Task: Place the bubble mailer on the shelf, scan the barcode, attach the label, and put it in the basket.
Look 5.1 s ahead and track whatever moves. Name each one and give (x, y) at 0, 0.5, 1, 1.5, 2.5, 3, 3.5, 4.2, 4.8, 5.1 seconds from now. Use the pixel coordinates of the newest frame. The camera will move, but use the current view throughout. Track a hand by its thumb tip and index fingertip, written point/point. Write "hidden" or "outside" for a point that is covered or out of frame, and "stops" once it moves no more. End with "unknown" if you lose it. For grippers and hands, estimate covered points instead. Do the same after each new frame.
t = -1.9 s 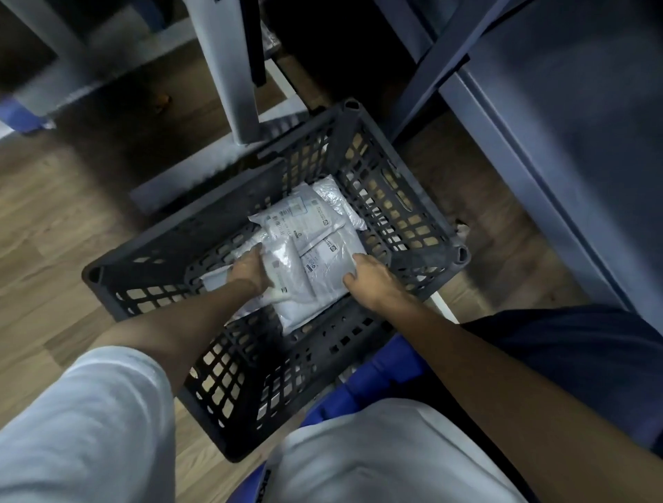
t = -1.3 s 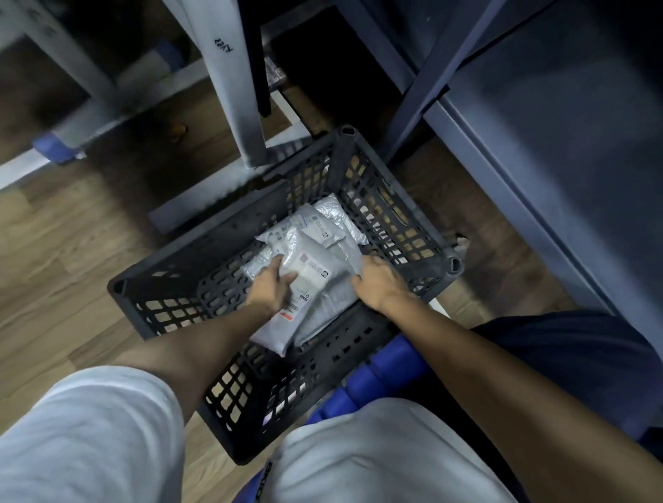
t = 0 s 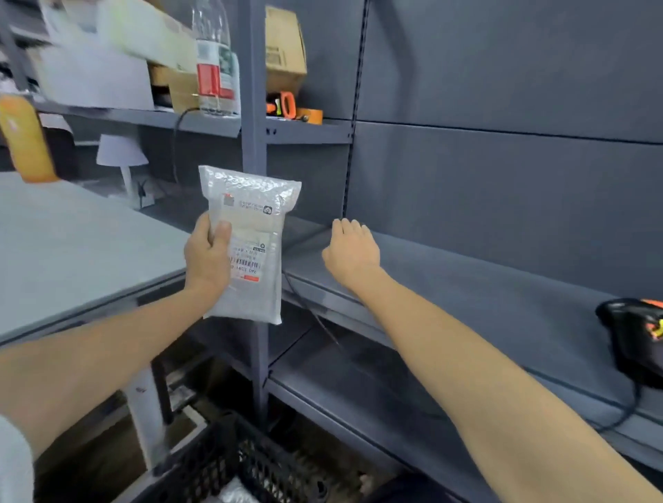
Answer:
long white bubble mailer: (247, 244) (419, 197) (509, 197) (608, 195) (537, 247) (539, 253) (538, 249) (539, 254) (516, 294) (510, 300)
black and orange barcode scanner: (634, 337) (634, 337) (634, 337) (634, 337) (644, 320) (625, 290) (584, 290) outside (654, 309) (658, 310)
left hand: (223, 221)/(229, 221) (399, 176)/(400, 175) (460, 203)/(458, 217) (504, 195)/(494, 200) (525, 287)/(500, 235) (523, 289)/(508, 244) (522, 290)/(510, 246) (522, 290)/(508, 245) (509, 301)/(501, 282) (503, 301)/(493, 278)
right hand: (333, 244)/(339, 223) (491, 237)/(493, 231) (550, 231)/(560, 257) (639, 187)/outside (612, 317)/outside (598, 288)/(603, 292) (554, 298)/(553, 294) (628, 311)/(643, 320) (624, 318)/outside outside

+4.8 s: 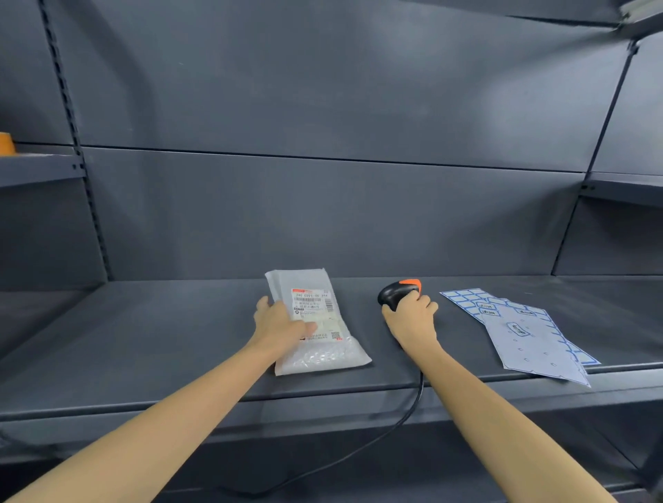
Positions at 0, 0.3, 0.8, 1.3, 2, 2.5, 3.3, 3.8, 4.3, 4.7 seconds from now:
mostly empty white label sheet: (529, 339) (529, 339) (534, 342) (536, 319) (337, 310) (320, 339) (241, 353) (240, 352) (255, 313) (422, 302)
small blue-bordered handwritten label: (518, 330) (518, 330) (518, 330) (526, 309) (333, 293) (321, 312) (322, 314) (315, 322) stops
small blue-bordered handwritten label: (490, 313) (490, 313) (490, 313) (505, 298) (303, 264) (289, 284) (207, 297) (204, 298) (216, 266) (384, 265)
left hand: (312, 325)/(301, 307) (307, 327)/(294, 304) (306, 331)/(294, 310) (309, 326)/(283, 295) (303, 267)/(320, 269) (294, 290)/(305, 283) (215, 304)/(222, 291) (213, 303)/(220, 292) (221, 271)/(234, 262) (310, 303)/(288, 302)
right hand: (390, 303)/(412, 301) (434, 291)/(447, 292) (540, 343)/(568, 348) (552, 311)/(553, 315) (354, 303)/(357, 298) (320, 295)/(302, 286) (327, 316)/(329, 316) (324, 318)/(308, 312) (307, 262)/(302, 273) (427, 282)/(436, 283)

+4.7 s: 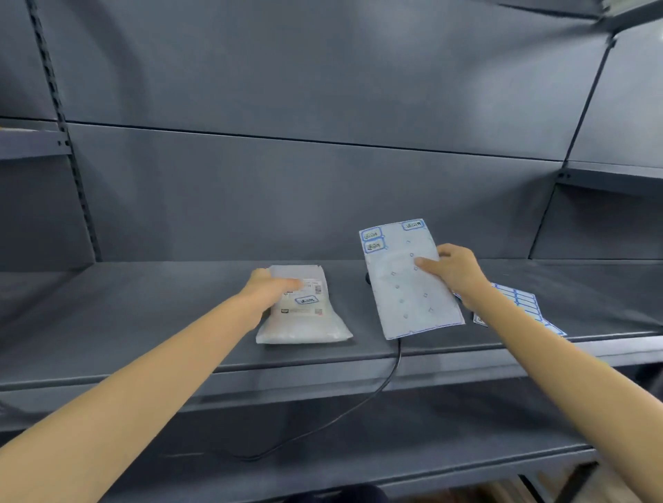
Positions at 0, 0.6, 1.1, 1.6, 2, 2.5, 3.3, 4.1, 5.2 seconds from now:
long white bubble mailer: (301, 305) (312, 295) (398, 263) (644, 411) outside outside outside outside hidden
mostly empty white label sheet: (409, 279) (490, 309) (493, 316) stops
small blue-bordered handwritten label: (307, 300) (312, 302) (398, 278) (638, 435) outside outside hidden hidden hidden
small blue-bordered handwritten label: (374, 246) (463, 287) hidden hidden hidden hidden hidden hidden hidden
left hand: (304, 280)/(282, 280) (302, 319)/(285, 289) (388, 296)/(369, 252) (620, 453)/(596, 382) outside outside outside outside (362, 289)/(355, 264)
right hand: (414, 261)/(423, 262) (498, 305)/(527, 297) (527, 307)/(543, 291) outside outside outside outside outside (424, 285)/(441, 269)

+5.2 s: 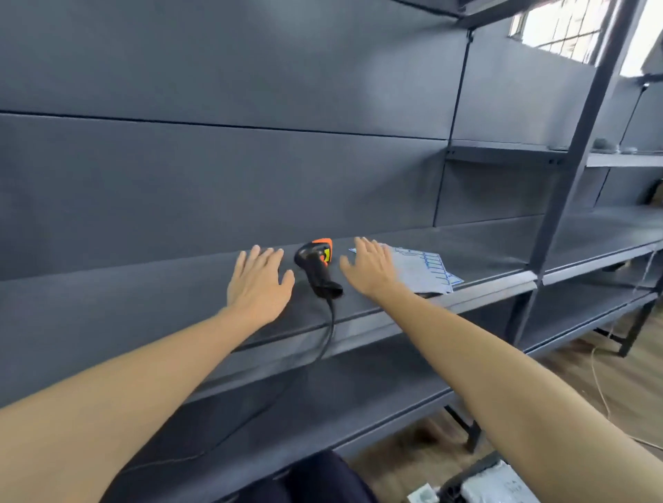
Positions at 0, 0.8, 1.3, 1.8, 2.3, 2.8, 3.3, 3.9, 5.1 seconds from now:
left hand: (288, 266)/(278, 244) outside outside outside outside outside outside outside outside
right hand: (345, 256)/(359, 240) outside outside outside outside outside outside outside outside

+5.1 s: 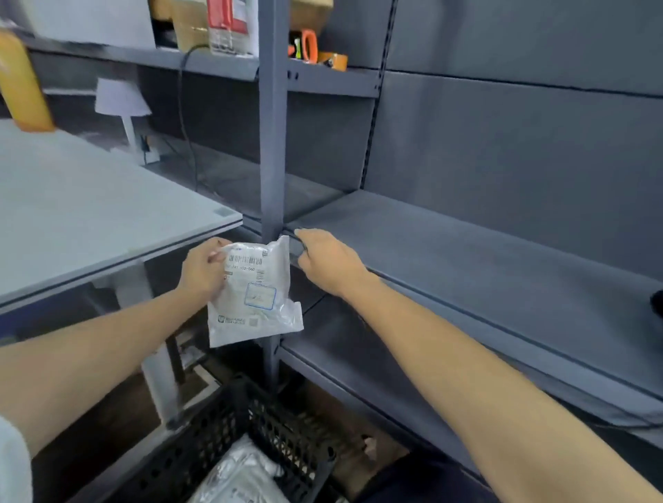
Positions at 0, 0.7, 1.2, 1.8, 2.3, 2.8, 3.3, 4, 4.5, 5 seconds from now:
short white bubble mailer: (252, 291) (459, 205) (593, 216) (580, 256) (578, 256) (579, 248) (582, 245) (593, 276) (634, 280) (646, 275)
black and orange barcode scanner: (657, 304) (657, 304) (657, 304) outside outside (603, 303) (606, 297) outside outside outside
left hand: (219, 253)/(235, 251) (439, 149)/(448, 156) (566, 216)/(533, 181) (538, 272)/(546, 243) (536, 274)/(537, 246) (533, 275)/(546, 248) (533, 275)/(544, 250) (542, 287)/(525, 251) (525, 261)/(531, 257) (502, 262)/(522, 256)
right hand: (308, 254)/(301, 241) (534, 192)/(550, 186) (625, 219)/(623, 227) outside outside (587, 295)/(590, 290) (581, 287)/(586, 283) outside outside outside

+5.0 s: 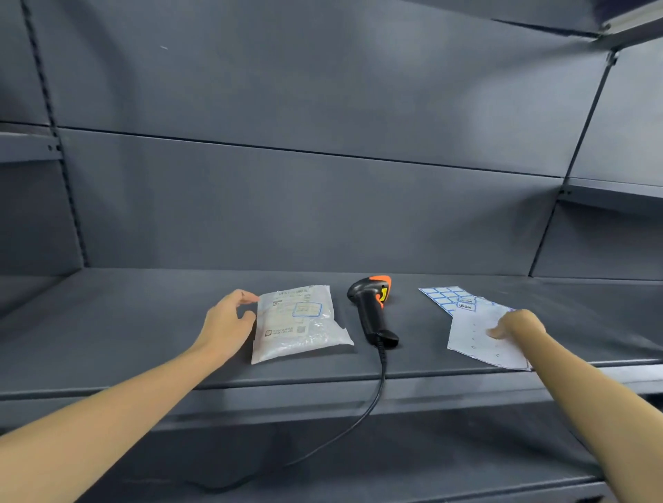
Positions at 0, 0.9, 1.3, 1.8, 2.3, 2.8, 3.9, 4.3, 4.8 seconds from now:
short white bubble mailer: (297, 323) (297, 323) (297, 323) (297, 323) (297, 323) (297, 323) (297, 323) (291, 324) (303, 308)
mostly empty white label sheet: (485, 332) (267, 322) (270, 346) (263, 363) (257, 371) (256, 361) (247, 319) (421, 287) (460, 329)
small blue-bordered handwritten label: (465, 307) (230, 273) (225, 290) (232, 305) (244, 307) (257, 309) (289, 310) (298, 310) (302, 299)
left hand: (244, 313)/(259, 301) (230, 282)/(238, 275) (225, 310)/(243, 290) (217, 334)/(242, 295) (230, 322)/(247, 297) (213, 297)/(223, 300) (207, 276)/(213, 281) (286, 311)/(252, 312) (295, 317)/(269, 288)
right hand: (489, 320)/(515, 320) (282, 309)/(298, 280) (240, 287)/(233, 268) (229, 309)/(231, 290) (240, 304)/(239, 305) (241, 305)/(236, 309) (274, 297)/(271, 308) (441, 283)/(446, 280) (469, 323)/(483, 308)

